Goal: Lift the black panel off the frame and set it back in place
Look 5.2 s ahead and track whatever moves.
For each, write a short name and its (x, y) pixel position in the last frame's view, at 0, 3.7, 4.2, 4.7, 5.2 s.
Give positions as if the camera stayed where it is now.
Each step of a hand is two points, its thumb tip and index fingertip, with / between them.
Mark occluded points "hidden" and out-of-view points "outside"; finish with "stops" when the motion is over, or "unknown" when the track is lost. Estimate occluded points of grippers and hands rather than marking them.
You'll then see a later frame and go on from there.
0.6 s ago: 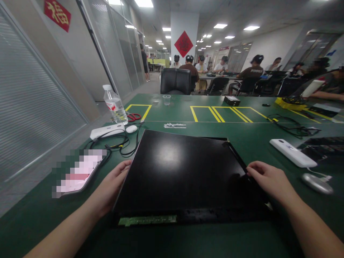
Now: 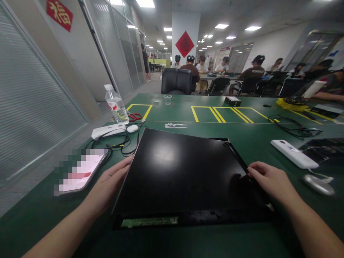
black flat display panel: (185, 168) (281, 147) (280, 146) (278, 145) (277, 144)
left hand: (136, 165)/(139, 157) (152, 204)/(163, 187) (155, 215)/(170, 201) stops
right hand: (248, 168)/(248, 172) (294, 163)/(306, 165) unknown

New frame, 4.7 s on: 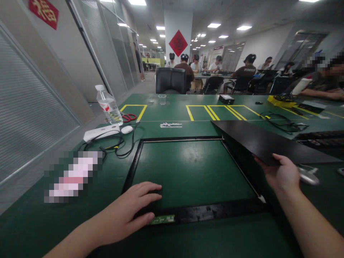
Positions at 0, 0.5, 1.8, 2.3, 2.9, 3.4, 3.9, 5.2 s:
black flat display panel: (268, 140) (267, 139) (196, 161) (168, 162) (167, 165) (174, 167) (178, 169) (184, 169)
left hand: (150, 215)/(164, 200) (149, 214)/(163, 199) (116, 162)/(128, 156) (107, 166)/(109, 148) (116, 169)/(120, 152) (128, 174)/(128, 155) (134, 175)/(134, 157) (140, 178)/(138, 166)

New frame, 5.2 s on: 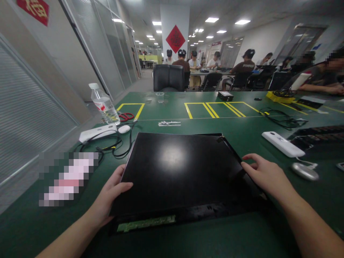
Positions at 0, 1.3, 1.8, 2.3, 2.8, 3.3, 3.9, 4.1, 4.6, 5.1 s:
left hand: (136, 180)/(135, 167) (133, 169)/(135, 163) (134, 167)/(137, 162) (132, 168)/(133, 156) (132, 168)/(133, 157) (134, 169)/(135, 157) (130, 167)/(133, 158) (129, 168)/(132, 159) (132, 169)/(133, 160) (131, 171)/(133, 164)

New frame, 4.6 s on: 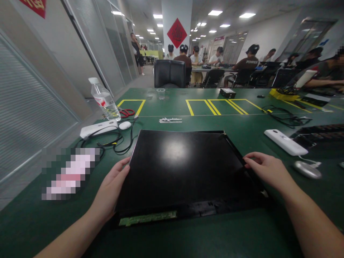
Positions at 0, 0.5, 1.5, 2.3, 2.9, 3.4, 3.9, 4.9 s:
left hand: (134, 165)/(135, 156) (132, 167)/(135, 160) (136, 171)/(138, 166) (135, 204)/(135, 205) (132, 209)/(130, 216) (130, 207)/(129, 216) (134, 186)/(134, 185) unknown

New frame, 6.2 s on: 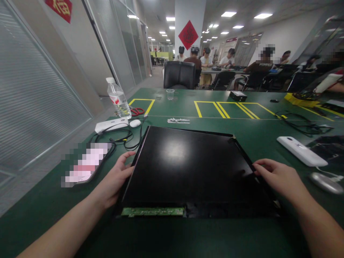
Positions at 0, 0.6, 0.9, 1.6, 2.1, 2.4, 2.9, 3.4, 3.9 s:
black flat display panel: (192, 166) (192, 165) (192, 165) (192, 165) (192, 163) (191, 162) (191, 163) (190, 163) (192, 158)
left hand: (146, 170)/(136, 154) (145, 167)/(141, 159) (144, 168)/(143, 159) (143, 162)/(145, 155) (140, 169)/(145, 152) (139, 170)/(144, 151) (138, 171)/(143, 151) (137, 175)/(141, 153) (135, 172)/(136, 151)
right hand: (255, 165)/(253, 167) (254, 165)/(252, 167) (254, 165)/(253, 167) (254, 165)/(253, 167) (254, 165)/(252, 167) (253, 165)/(252, 166) (254, 164)/(252, 166) (255, 163)/(254, 163) (258, 160)/(255, 157)

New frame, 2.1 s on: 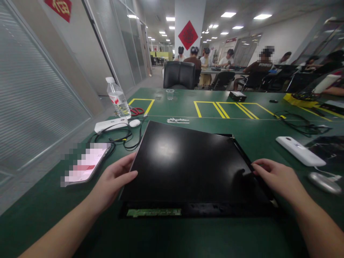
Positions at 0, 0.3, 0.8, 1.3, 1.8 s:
left hand: (139, 169)/(144, 152) (138, 170)/(143, 151) (138, 171)/(143, 151) (136, 174)/(140, 152) (135, 172)/(136, 150)
right hand: (252, 164)/(251, 167) (252, 164)/(250, 166) (252, 164)/(250, 166) (254, 163)/(253, 162) (257, 159)/(254, 157)

